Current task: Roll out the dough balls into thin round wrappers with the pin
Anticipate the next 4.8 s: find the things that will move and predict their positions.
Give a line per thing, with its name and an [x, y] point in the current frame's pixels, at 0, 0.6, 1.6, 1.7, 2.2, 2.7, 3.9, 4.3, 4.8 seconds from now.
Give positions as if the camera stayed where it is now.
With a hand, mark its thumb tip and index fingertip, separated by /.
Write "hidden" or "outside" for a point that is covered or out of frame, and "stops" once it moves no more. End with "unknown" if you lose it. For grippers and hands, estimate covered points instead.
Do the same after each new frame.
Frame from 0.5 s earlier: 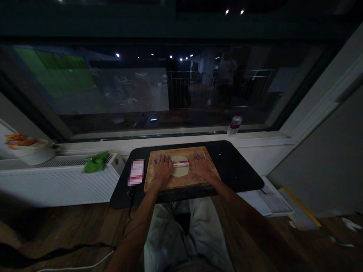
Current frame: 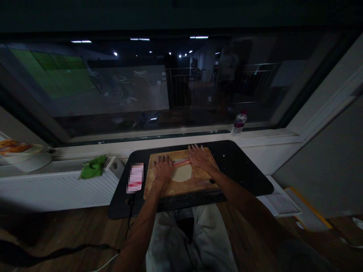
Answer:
red and white rolling pin: [181, 163] [182, 166] [180, 167] [179, 166] [179, 166] [179, 167] [180, 174] stops
left hand: [170, 159]/[168, 156] [170, 163]/[168, 159] [169, 170]/[172, 165] [169, 170]/[171, 165] [165, 162]/[167, 159] [167, 164]/[167, 157] [167, 175]/[168, 167] [167, 177]/[168, 170] [167, 179]/[169, 172]
right hand: [190, 154]/[189, 147] [194, 161]/[193, 153] [192, 169]/[187, 162] [191, 167]/[187, 162] [188, 159]/[186, 151] [189, 161]/[188, 151] [194, 169]/[192, 161] [194, 171]/[193, 161] [195, 172]/[193, 163]

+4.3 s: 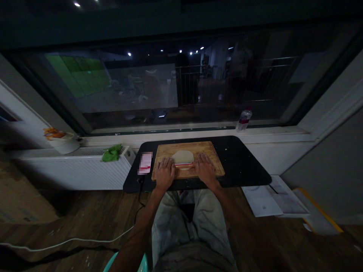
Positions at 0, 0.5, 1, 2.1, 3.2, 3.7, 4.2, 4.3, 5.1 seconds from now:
red and white rolling pin: [184, 165] [184, 166] [184, 167] [184, 170] [183, 158] [183, 157] [187, 145] stops
left hand: [173, 165]/[174, 159] [173, 167]/[174, 161] [172, 168]/[174, 162] [173, 173]/[174, 164] [174, 149]/[173, 149] [174, 147]/[174, 148] [185, 157]/[177, 152] [192, 160]/[181, 152] [187, 165]/[179, 152]
right hand: [196, 161]/[197, 153] [197, 163]/[197, 155] [197, 165]/[197, 157] [198, 169]/[198, 160] [193, 147]/[193, 146] [191, 156]/[189, 154] [198, 152]/[194, 147] stops

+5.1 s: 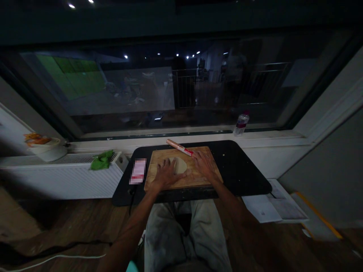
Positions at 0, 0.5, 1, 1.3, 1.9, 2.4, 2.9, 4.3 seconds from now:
red and white rolling pin: [184, 150] [183, 152] [180, 162] [180, 163] [180, 162] [180, 164] [181, 169] [180, 176]
left hand: [183, 172]/[175, 158] [179, 169]/[179, 159] [168, 156]/[170, 154] [168, 159]/[170, 156] unknown
right hand: [194, 157]/[192, 151] [193, 158]/[190, 153] [190, 163]/[186, 161] [192, 157]/[188, 157] [190, 155]/[191, 147] [191, 159]/[190, 155] [193, 162]/[193, 158] [196, 176]/[194, 169]

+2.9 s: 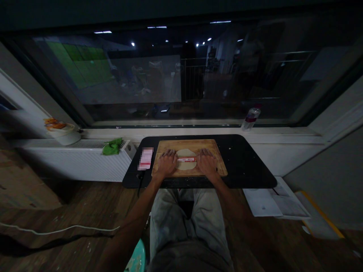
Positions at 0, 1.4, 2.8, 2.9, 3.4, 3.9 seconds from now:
left hand: [177, 157]/[178, 153] [174, 166]/[177, 161] [176, 150]/[175, 143] stops
right hand: [199, 154]/[199, 150] [201, 167]/[199, 160] [195, 156]/[200, 146] unknown

